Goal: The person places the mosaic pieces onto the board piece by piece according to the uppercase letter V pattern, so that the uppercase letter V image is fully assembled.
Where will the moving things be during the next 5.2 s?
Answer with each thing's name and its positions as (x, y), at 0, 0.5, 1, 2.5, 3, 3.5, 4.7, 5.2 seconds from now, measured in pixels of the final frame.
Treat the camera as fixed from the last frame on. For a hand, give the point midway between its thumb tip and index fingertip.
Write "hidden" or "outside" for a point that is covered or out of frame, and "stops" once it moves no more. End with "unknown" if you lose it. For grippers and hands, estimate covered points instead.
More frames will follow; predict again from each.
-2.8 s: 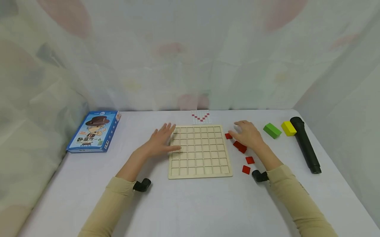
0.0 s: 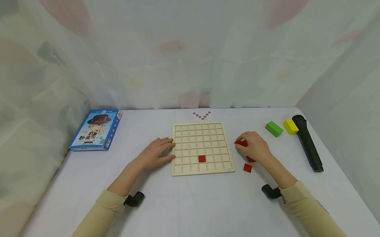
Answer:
red square mosaic tile: (239, 142) (237, 143) (234, 142) (193, 152) stops
red square mosaic tile: (244, 147) (244, 147) (244, 147) (244, 147) (243, 147) (241, 146) (216, 144) (195, 146)
right hand: (233, 145) (236, 145) (233, 144) (197, 150) (234, 146) (240, 148) (214, 146) (193, 147)

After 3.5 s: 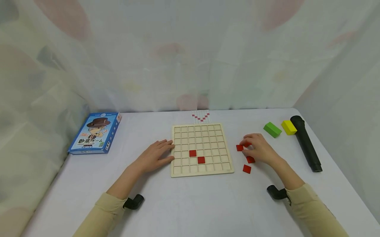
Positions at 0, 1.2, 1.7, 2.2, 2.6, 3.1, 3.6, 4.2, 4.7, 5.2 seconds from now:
red square mosaic tile: (240, 147) (215, 146) (194, 148) (185, 147) stops
red square mosaic tile: (246, 143) (246, 143) (246, 143) (246, 143) (246, 143) (246, 143) (242, 142) (237, 142) (235, 142) (213, 141)
right hand: (239, 149) (213, 147) (192, 149) (183, 148) (186, 146) (234, 142) (243, 144) (237, 145) (235, 144) (212, 143)

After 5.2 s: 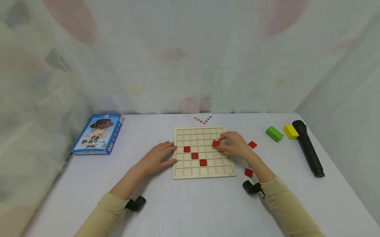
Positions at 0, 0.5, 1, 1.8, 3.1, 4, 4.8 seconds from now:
red square mosaic tile: (216, 144) (192, 144) (181, 143) stops
red square mosaic tile: (252, 144) (252, 144) (252, 144) (252, 144) (249, 143) (247, 144) (222, 148)
right hand: (214, 146) (191, 146) (179, 143) (187, 142) (248, 145) (247, 146) (221, 150)

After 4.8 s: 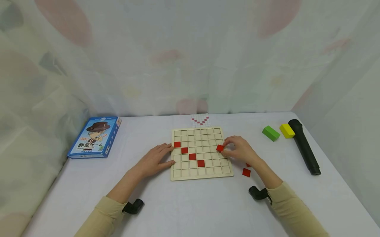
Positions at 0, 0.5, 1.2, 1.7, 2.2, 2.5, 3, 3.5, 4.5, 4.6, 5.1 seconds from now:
red square mosaic tile: (220, 149) (209, 155) stops
red square mosaic tile: (248, 165) (248, 165) (248, 165) (248, 165) (249, 163) (249, 162) (243, 157) (229, 152) (214, 148) stops
right hand: (219, 151) (208, 156) (209, 155) (234, 154) (248, 163) (248, 163) (242, 159) (228, 154) (212, 149) (212, 149) (230, 158)

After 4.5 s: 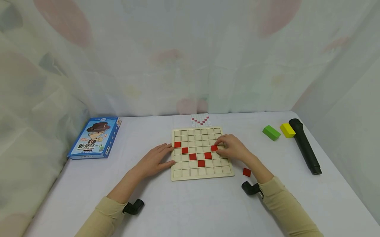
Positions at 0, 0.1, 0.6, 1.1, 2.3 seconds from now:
red square mosaic tile: (247, 172) (247, 172) (247, 172) (246, 172) (230, 150)
right hand: (212, 149) (212, 149) (230, 158) (245, 173) (229, 153)

